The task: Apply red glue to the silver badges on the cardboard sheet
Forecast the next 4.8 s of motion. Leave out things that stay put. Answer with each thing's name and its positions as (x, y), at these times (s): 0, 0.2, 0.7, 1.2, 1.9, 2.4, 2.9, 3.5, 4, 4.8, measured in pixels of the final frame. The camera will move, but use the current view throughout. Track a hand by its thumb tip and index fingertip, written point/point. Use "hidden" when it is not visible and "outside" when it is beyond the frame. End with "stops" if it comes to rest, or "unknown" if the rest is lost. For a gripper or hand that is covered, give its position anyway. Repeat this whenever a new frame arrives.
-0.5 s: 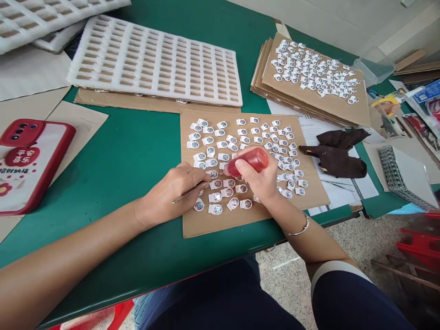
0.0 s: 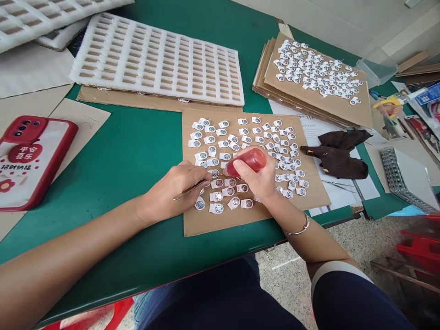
red glue squeeze bottle: (247, 162) (247, 162) (245, 163) (243, 164) (242, 164) (268, 149) (333, 133) (391, 127) (299, 122) (236, 159)
metal tweezers: (191, 189) (191, 188) (188, 179) (186, 175) (186, 173) (162, 151) (193, 88) (206, 92) (192, 109) (182, 232)
left hand: (203, 183)/(213, 184) (205, 183)/(213, 184) (204, 178)/(210, 178) (206, 177)/(209, 177) (208, 176)/(208, 176) (198, 158)/(197, 156) (215, 101)/(209, 99) (222, 105)/(219, 103) (211, 119)/(210, 118) (192, 209)/(205, 204)
right hand: (234, 162)/(238, 159) (234, 163)/(237, 158) (233, 163)/(235, 159) (230, 164)/(234, 159) (229, 165)/(233, 160) (281, 136)/(260, 142) (375, 118)/(320, 134) outside/(386, 127) (325, 95)/(287, 122) (223, 155)/(228, 155)

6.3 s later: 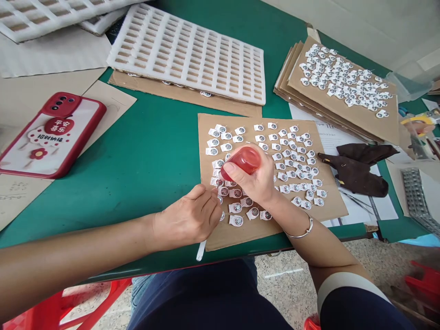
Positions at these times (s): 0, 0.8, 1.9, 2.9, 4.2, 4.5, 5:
red glue squeeze bottle: (241, 163) (244, 162) (247, 164) (259, 178) (258, 180) (258, 179) (258, 175)
metal tweezers: (206, 237) (205, 236) (195, 217) (193, 217) (193, 215) (193, 214) (189, 200)
left hand: (218, 207)/(217, 207) (216, 207)/(215, 206) (209, 201)/(217, 201) (205, 200)/(211, 205) (207, 200)/(211, 205) (207, 200)/(213, 203) (207, 194)/(216, 195)
right hand: (225, 166)/(232, 159) (226, 165)/(235, 159) (225, 173)/(237, 162) (245, 181)/(251, 170) (243, 185)/(250, 172) (243, 182)/(251, 171) (248, 174)/(250, 168)

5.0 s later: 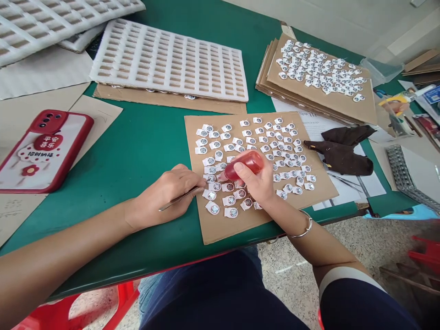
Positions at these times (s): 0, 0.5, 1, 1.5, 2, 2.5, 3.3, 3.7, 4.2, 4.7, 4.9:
red glue squeeze bottle: (244, 166) (244, 167) (240, 170) (240, 171) (239, 171) (239, 171) (297, 115) (284, 119) (248, 123) (239, 131) (235, 134)
metal tweezers: (181, 197) (181, 195) (181, 193) (181, 190) (180, 189) (180, 189) (199, 192) (190, 186) (192, 204) (195, 203) (197, 209)
left hand: (199, 190)/(207, 190) (198, 189)/(206, 189) (199, 188)/(205, 190) (199, 186)/(204, 187) (200, 186)/(204, 188) (200, 186)/(205, 187) (215, 185)/(223, 182) (207, 177)/(214, 173) (202, 188)/(210, 183) (203, 186)/(210, 184) (207, 187)/(209, 189)
right hand: (234, 166)/(236, 161) (233, 167)/(236, 161) (230, 173)/(233, 164) (230, 174)/(233, 165) (229, 175)/(232, 166) (230, 176)/(232, 165) (307, 98)/(284, 114) (286, 98)/(273, 116) (242, 106)/(240, 120) (228, 124)/(232, 127) (221, 132)/(228, 130)

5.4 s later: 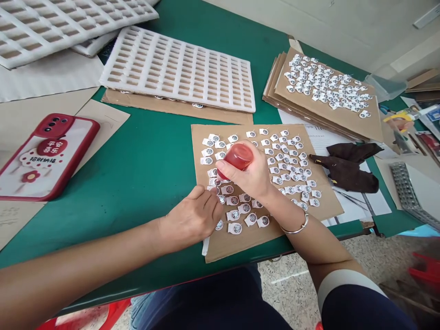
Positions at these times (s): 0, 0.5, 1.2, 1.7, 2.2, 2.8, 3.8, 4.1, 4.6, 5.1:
red glue squeeze bottle: (236, 159) (235, 160) (235, 159) (237, 159) (239, 157) (239, 158) (256, 174) stops
metal tweezers: (208, 234) (208, 235) (208, 233) (208, 234) (207, 233) (205, 231) (194, 209) stops
left hand: (217, 206)/(214, 211) (216, 205)/(212, 212) (217, 205)/(217, 204) (217, 205)/(218, 205) (217, 205)/(215, 205) (214, 204)/(218, 200) (210, 198)/(219, 196) stops
right hand: (217, 165)/(229, 156) (215, 166)/(229, 157) (216, 164)/(230, 156) (218, 164)/(231, 154) (220, 160)/(233, 153) (220, 162)/(236, 154) (242, 177)/(249, 168) (240, 177)/(248, 167) stops

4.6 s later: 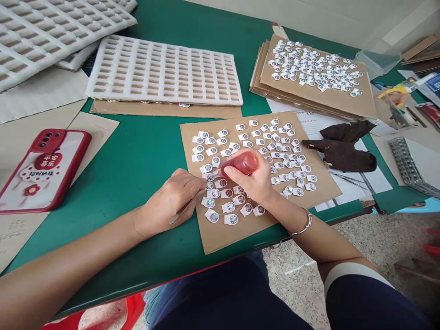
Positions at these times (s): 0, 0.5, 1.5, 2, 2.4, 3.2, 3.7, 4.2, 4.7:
red glue squeeze bottle: (240, 164) (241, 165) (240, 165) (239, 166) (237, 168) (235, 168) (241, 164) (270, 128) (265, 137)
metal tweezers: (187, 205) (187, 206) (183, 201) (182, 198) (181, 196) (181, 195) (181, 194) (205, 192) (206, 198)
left hand: (201, 193)/(209, 190) (199, 194)/(209, 190) (199, 190)/(208, 187) (199, 190)/(209, 188) (199, 189)/(208, 187) (199, 188)/(206, 188) (199, 188)/(206, 186) (217, 180)/(223, 179) (217, 186)/(223, 184)
right hand: (226, 170)/(233, 158) (226, 172)/(233, 159) (225, 172)/(232, 161) (224, 173)/(231, 161) (223, 174)/(228, 163) (222, 175)/(228, 163) (231, 165)/(236, 157) (272, 112)/(262, 122) (260, 128)/(258, 130)

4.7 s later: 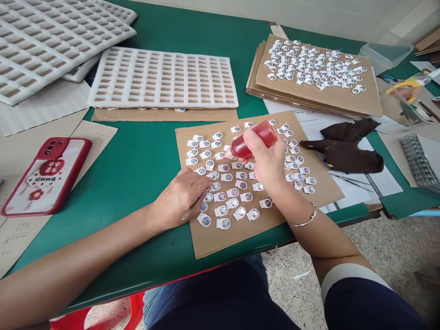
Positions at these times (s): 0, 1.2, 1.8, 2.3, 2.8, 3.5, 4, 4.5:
red glue squeeze bottle: (253, 141) (228, 158) (228, 157) (230, 154) (233, 154) (237, 154) (249, 166) (245, 165)
metal tweezers: (196, 204) (208, 221) (208, 222) (208, 221) (207, 221) (205, 220) (197, 210) (197, 212)
left hand: (207, 190)/(214, 189) (214, 196)/(211, 202) (212, 196)/(211, 201) (212, 197)/(211, 201) (212, 196)/(211, 199) (211, 195)/(211, 200) (203, 194)/(211, 195) (201, 196)/(209, 198)
right hand: (246, 133)/(247, 134) (210, 163)/(222, 154) (211, 161)/(223, 153) (212, 158)/(226, 151) (215, 158)/(228, 148) (220, 158)/(232, 148) (235, 168)/(241, 159) (231, 168)/(237, 159)

